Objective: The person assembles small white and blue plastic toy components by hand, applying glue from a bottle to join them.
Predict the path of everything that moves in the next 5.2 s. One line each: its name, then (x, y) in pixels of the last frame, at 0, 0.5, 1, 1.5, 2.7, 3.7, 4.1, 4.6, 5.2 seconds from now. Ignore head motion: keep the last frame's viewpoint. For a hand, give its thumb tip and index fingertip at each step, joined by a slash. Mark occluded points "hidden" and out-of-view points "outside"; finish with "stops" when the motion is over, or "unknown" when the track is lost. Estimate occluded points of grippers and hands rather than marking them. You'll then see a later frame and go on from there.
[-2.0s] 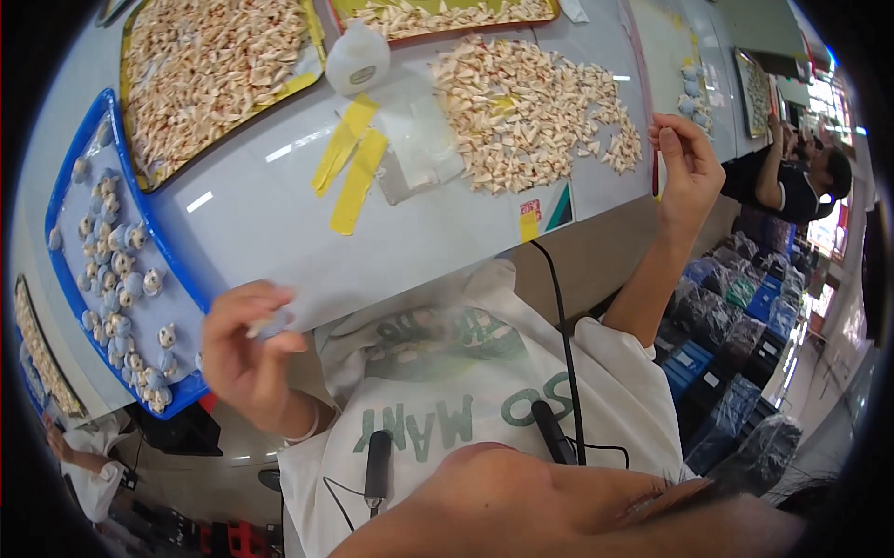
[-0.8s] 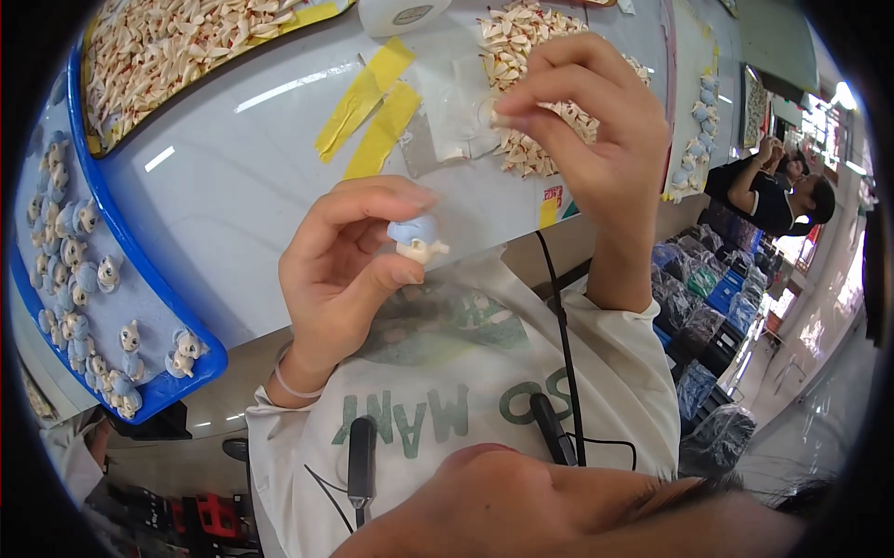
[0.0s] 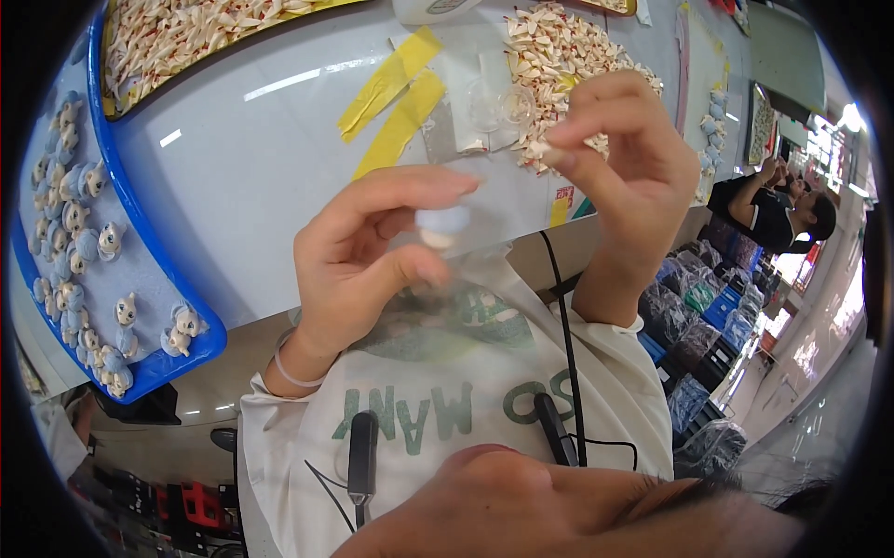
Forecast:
blue and cream toy head: (441, 225) (452, 222) (444, 235) (448, 250) (454, 215) (425, 233) (427, 228) (431, 240) (431, 251)
small cream plastic piece: (543, 151) (511, 224) (462, 245) hidden hidden hidden hidden hidden hidden
small cream plastic piece: hidden hidden hidden hidden hidden (512, 105) (515, 99) (459, 237) (459, 241)
left hand: (445, 264)/(441, 189) (448, 254)/(450, 186) (463, 268)/(446, 203) (463, 258)/(449, 215) (476, 240)/(459, 188) (445, 280)/(438, 205) (438, 284)/(421, 192) (440, 278)/(428, 204) (444, 294)/(426, 209)
right hand: (548, 148)/(560, 132) (508, 233)/(524, 207) (474, 252)/(482, 233) (482, 239)/(483, 242) (611, 101)/(613, 90) (545, 104)/(542, 92) (536, 104)/(539, 90) (457, 242)/(475, 217) (453, 250)/(474, 222)

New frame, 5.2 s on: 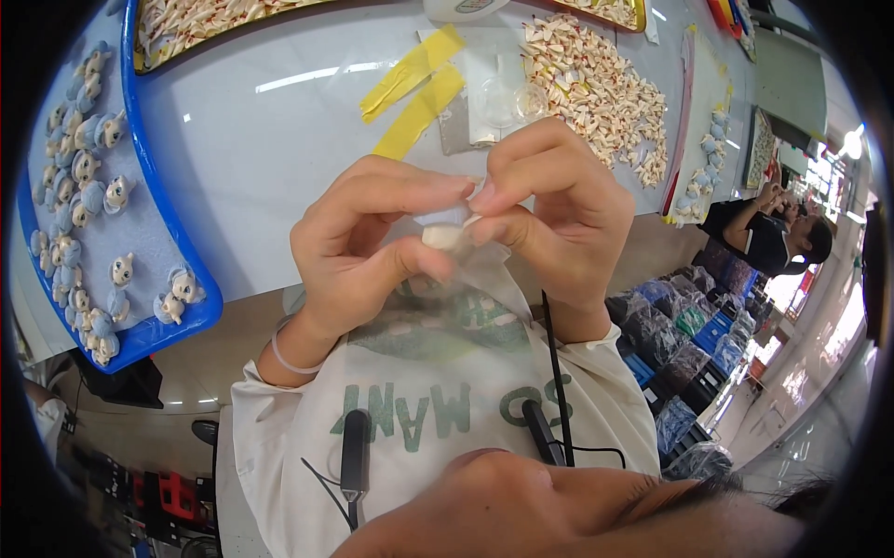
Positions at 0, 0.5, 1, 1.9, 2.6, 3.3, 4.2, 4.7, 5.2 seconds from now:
blue and cream toy head: (443, 227) (451, 230) (709, 176) hidden hidden hidden hidden hidden hidden
blue and cream toy head: hidden hidden hidden hidden hidden (88, 258) (427, 211) (433, 218) hidden
small cream plastic piece: hidden hidden hidden hidden hidden hidden hidden (676, 129) (657, 185)
left hand: (451, 272)/(442, 186) (462, 265)/(447, 195) (402, 261)/(361, 218) (130, 201)/(102, 147) (95, 185)/(92, 134) (95, 262)/(84, 239) (420, 225)/(425, 206) (429, 231)/(433, 204) (521, 252)/(537, 221)
right hand: (464, 231)/(487, 201) (477, 218)/(492, 200) (694, 182)/(701, 167) (705, 128)/(710, 119) (662, 114)/(665, 99) (680, 119)/(683, 114) (683, 129)/(685, 123) (683, 131)/(687, 120) (660, 189)/(669, 180)

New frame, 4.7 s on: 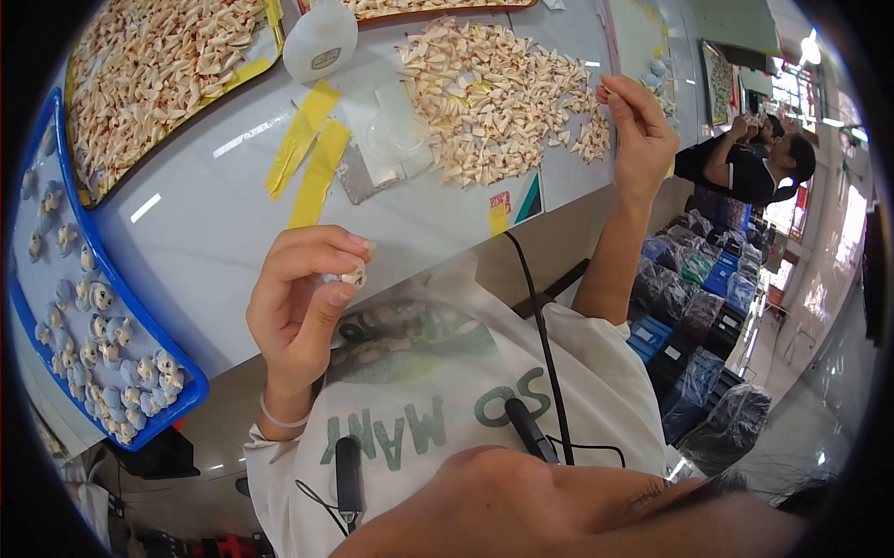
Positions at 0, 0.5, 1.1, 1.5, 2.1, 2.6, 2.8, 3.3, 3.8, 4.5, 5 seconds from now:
blue and cream toy head: (348, 273) hidden hidden hidden hidden hidden hidden hidden hidden (538, 218) (548, 217)
small cream plastic piece: (603, 92) (583, 164) (573, 224) (581, 230) (571, 221) (569, 212) (568, 208) hidden hidden (574, 207) (586, 215)
left hand: (347, 286)/(344, 261) (443, 279)/(445, 248) (560, 227)/(561, 224) (577, 214)/(570, 231) (569, 229)/(552, 225) (553, 210)/(549, 207) (557, 214)/(556, 208) (553, 211)/(553, 201) (544, 209)/(556, 202) (566, 191)/(563, 187) (583, 209)/(576, 204)
right hand: (611, 93)/(613, 79) (589, 168)/(595, 155) (566, 226)/(587, 216) (573, 222)/(596, 231) (561, 220)/(581, 216) (566, 214)/(583, 209) (564, 218)/(586, 207) (557, 208)/(575, 209) (559, 206)/(583, 209) (571, 210)/(592, 211) (586, 213)/(598, 216)

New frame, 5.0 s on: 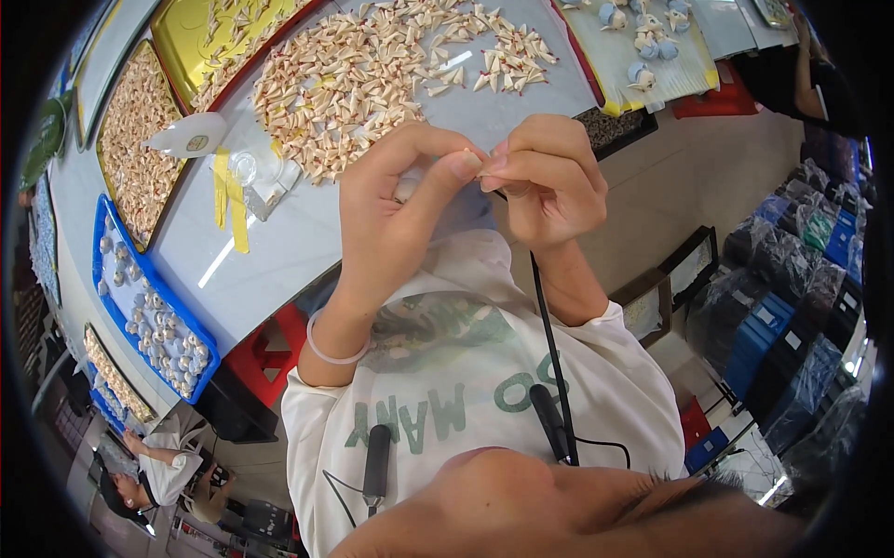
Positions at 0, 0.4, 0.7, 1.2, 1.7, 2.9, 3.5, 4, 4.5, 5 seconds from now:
blue and cream toy head: (408, 187) (401, 151) (414, 127) (302, 269) (249, 263) (250, 285) (238, 266) (246, 263) (225, 262) (240, 267)
small cream plastic piece: (483, 167) (546, 143) (555, 151) (488, 135) (333, 108) (250, 171) (255, 167) (259, 169) (250, 249) (253, 271)
left hand: (468, 161)/(468, 157) (456, 113)/(441, 91) (450, 133)/(422, 85) (323, 274)/(299, 244) (253, 275)/(254, 248) (254, 308)/(250, 265) (232, 286)/(245, 251) (257, 286)/(239, 245) (211, 279)/(231, 231) (248, 285)/(238, 246)
right hand: (484, 164)/(501, 163) (550, 147)/(560, 135) (567, 154)/(566, 138) (482, 150)/(496, 126) (344, 111)/(328, 96) (259, 151)/(232, 153) (264, 153)/(237, 149) (268, 147)/(240, 150) (253, 256)/(243, 223) (263, 271)/(241, 255)

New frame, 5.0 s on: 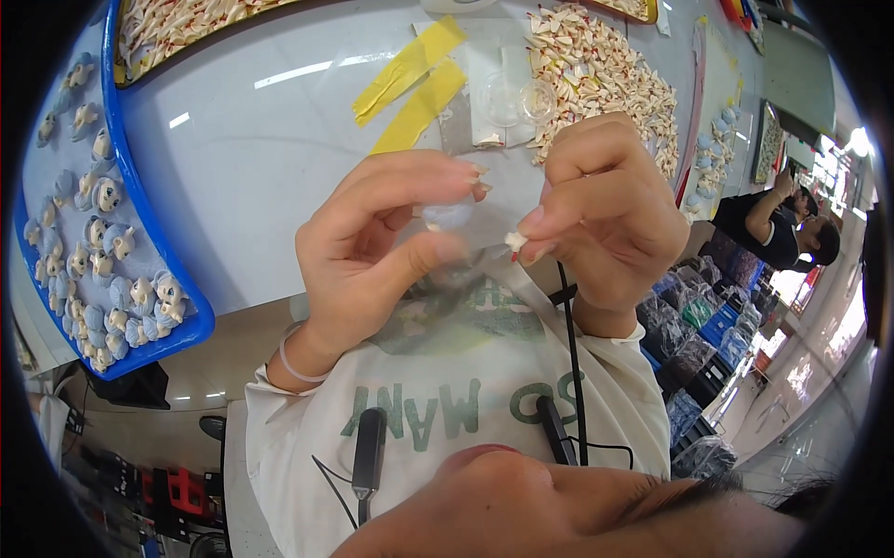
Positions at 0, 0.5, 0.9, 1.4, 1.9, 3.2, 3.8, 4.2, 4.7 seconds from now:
blue and cream toy head: (447, 215) (473, 225) (467, 242) hidden hidden (425, 196) (429, 203) stops
translucent glue bottle: (458, 4) (458, 4) (458, 4) (458, 4) outside (649, 114) (662, 138) (657, 138) (665, 97)
small cream plastic piece: (515, 243) (507, 239) (487, 238) hidden hidden hidden hidden hidden hidden
left hand: (460, 251)/(458, 181) (476, 247)/(477, 187) (484, 252)/(479, 200) (479, 250)/(473, 211) (459, 233)/(453, 182) (447, 223)/(439, 163) (450, 225)/(447, 173) unknown
right hand: (514, 245)/(535, 220) (504, 242)/(523, 217) (506, 241)/(517, 219) (492, 240)/(519, 236) outside (647, 116)/(650, 82) (635, 133)/(673, 102) (634, 134)/(671, 102) (671, 100)/(682, 63)

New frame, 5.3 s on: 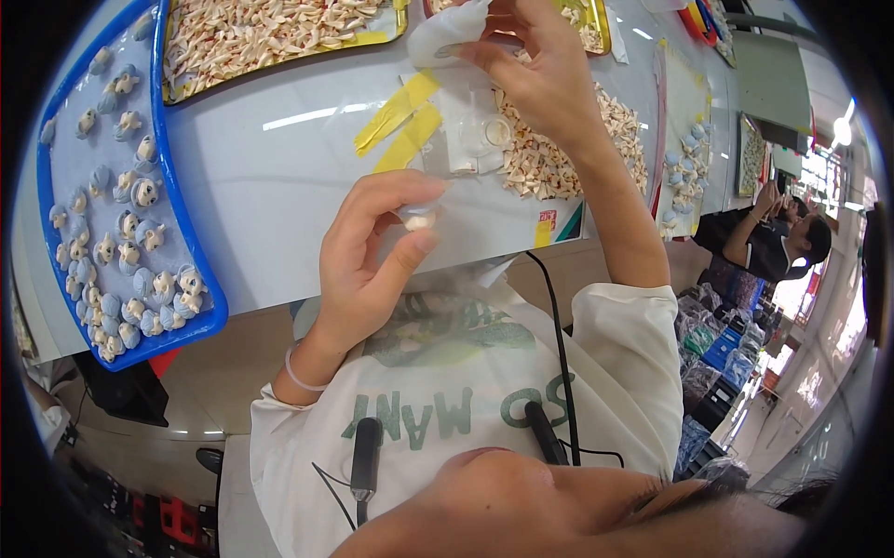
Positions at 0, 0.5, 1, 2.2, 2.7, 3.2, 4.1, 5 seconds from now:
blue and cream toy head: (418, 216) (424, 218) (422, 218) (422, 224) (421, 228) (427, 223) (409, 218) (717, 180)
small cream plastic piece: hidden hidden (548, 114) (480, 226) (445, 233) (449, 225) (426, 224) hidden
left hand: (431, 238)/(427, 193) (439, 242)/(430, 193) (437, 240)/(430, 193) (430, 258)/(414, 188) (424, 267)/(420, 201) (428, 257)/(425, 191) (410, 246)/(411, 175) (419, 258)/(432, 187)
right hand: (471, 45)/outside (539, 132)/(530, 105) (560, 119)/(562, 111) (490, 225)/(504, 201) (451, 239)/(464, 220) (458, 228)/(470, 206) (447, 252)/(458, 187) (706, 191)/(712, 176)

